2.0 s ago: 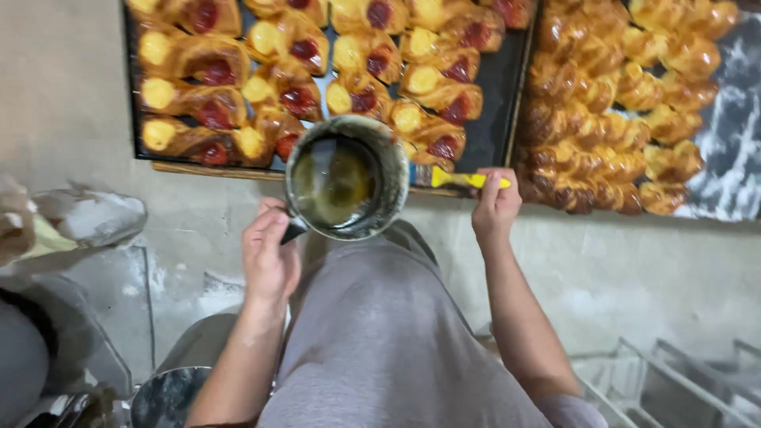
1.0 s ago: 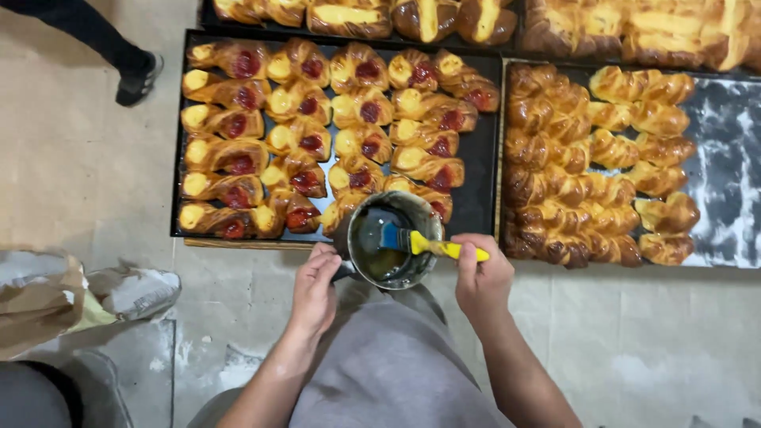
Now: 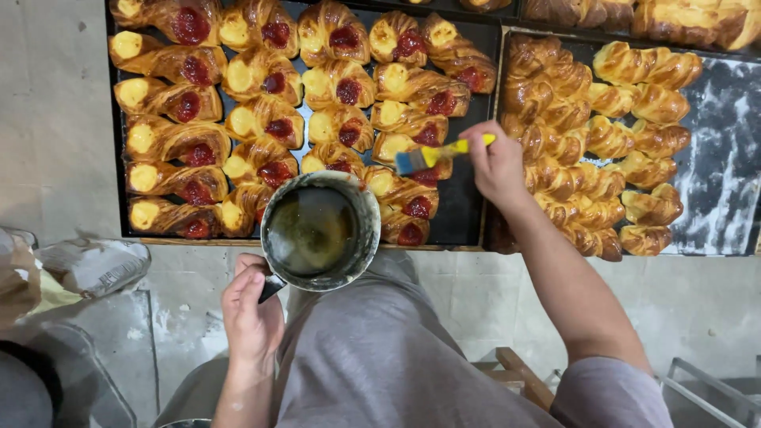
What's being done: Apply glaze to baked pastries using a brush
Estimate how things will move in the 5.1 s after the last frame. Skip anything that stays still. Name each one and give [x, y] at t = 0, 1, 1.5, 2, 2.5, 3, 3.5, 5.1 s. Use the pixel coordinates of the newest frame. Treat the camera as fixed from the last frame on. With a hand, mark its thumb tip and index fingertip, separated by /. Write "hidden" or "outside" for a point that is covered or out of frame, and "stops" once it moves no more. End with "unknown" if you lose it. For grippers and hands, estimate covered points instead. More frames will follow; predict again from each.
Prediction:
metal glaze pot with black handle: [320, 231] [319, 218] [328, 222] [335, 234] [313, 247] [302, 254] [295, 263] [286, 246]
yellow brush with blue bristles: [440, 153] [503, 190] [480, 230] [491, 141] [489, 212] [485, 233] [431, 96] [509, 39]
left hand: [261, 273]/[267, 292] [255, 260]/[264, 277] [262, 264]/[274, 279] [271, 280]/[282, 293] [255, 298]/[269, 312] [246, 309]/[258, 326] [240, 323]/[253, 343] [229, 302]/[242, 315]
right hand: [481, 128]/[470, 134] [557, 198]/[541, 195] [533, 239]/[514, 236] [541, 149]/[525, 147] [539, 218]/[524, 219] [538, 236]/[522, 235] [480, 89]/[467, 88] [561, 25]/[547, 33]

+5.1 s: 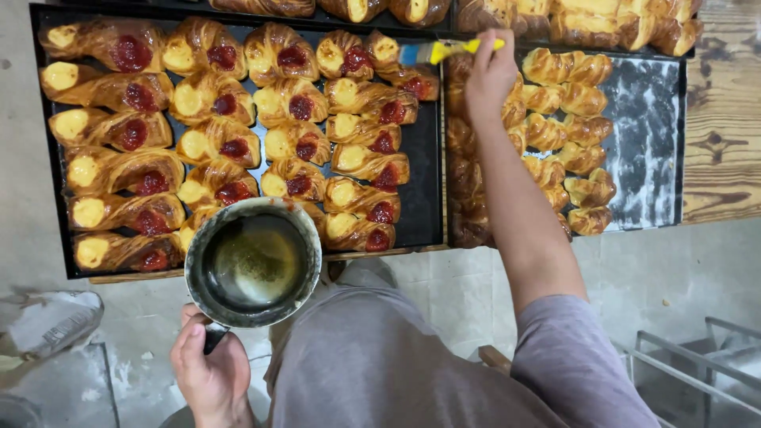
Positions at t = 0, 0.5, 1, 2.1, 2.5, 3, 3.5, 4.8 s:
metal glaze pot with black handle: [253, 263] [305, 263] [348, 263] [279, 376] [321, 367] [418, 348] [406, 331] [273, 308]
yellow brush with blue bristles: [447, 50] [475, 157] [449, 298] [317, 371] [358, 368] [465, 377] [448, 339] [402, 224]
right hand: [491, 35]/[480, 43] [549, 166]/[524, 164] [462, 296]/[459, 284] [356, 368]/[358, 344] [419, 362]/[417, 351] [472, 383]/[472, 368] [482, 328]/[468, 320] [442, 212]/[430, 207]

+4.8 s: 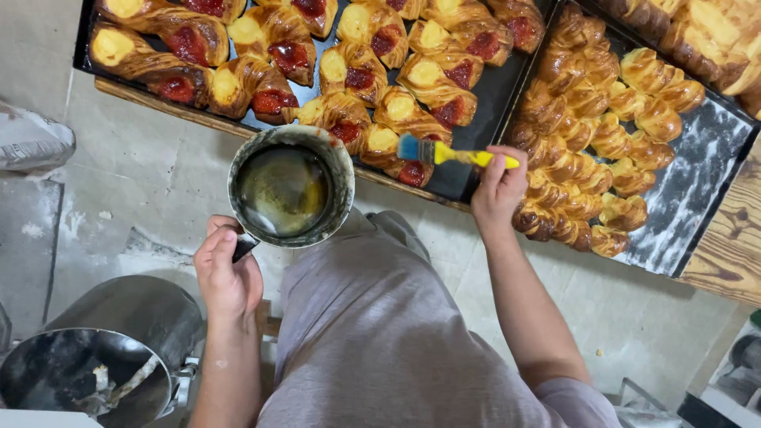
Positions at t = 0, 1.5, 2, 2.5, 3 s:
metal glaze pot with black handle: [290, 185] [333, 168] [316, 162] [326, 162] [435, 207]
yellow brush with blue bristles: [452, 155] [514, 23] outside [505, 22] [521, 235]
left hand: [232, 233]/[241, 250] [268, 190]/[275, 202] [257, 190]/[263, 199] [267, 192]/[274, 209] [383, 203]/[384, 207]
right hand: [503, 155]/[488, 148] [576, 11]/[567, 15] outside [587, 36]/[568, 33] [529, 251]/[537, 242]

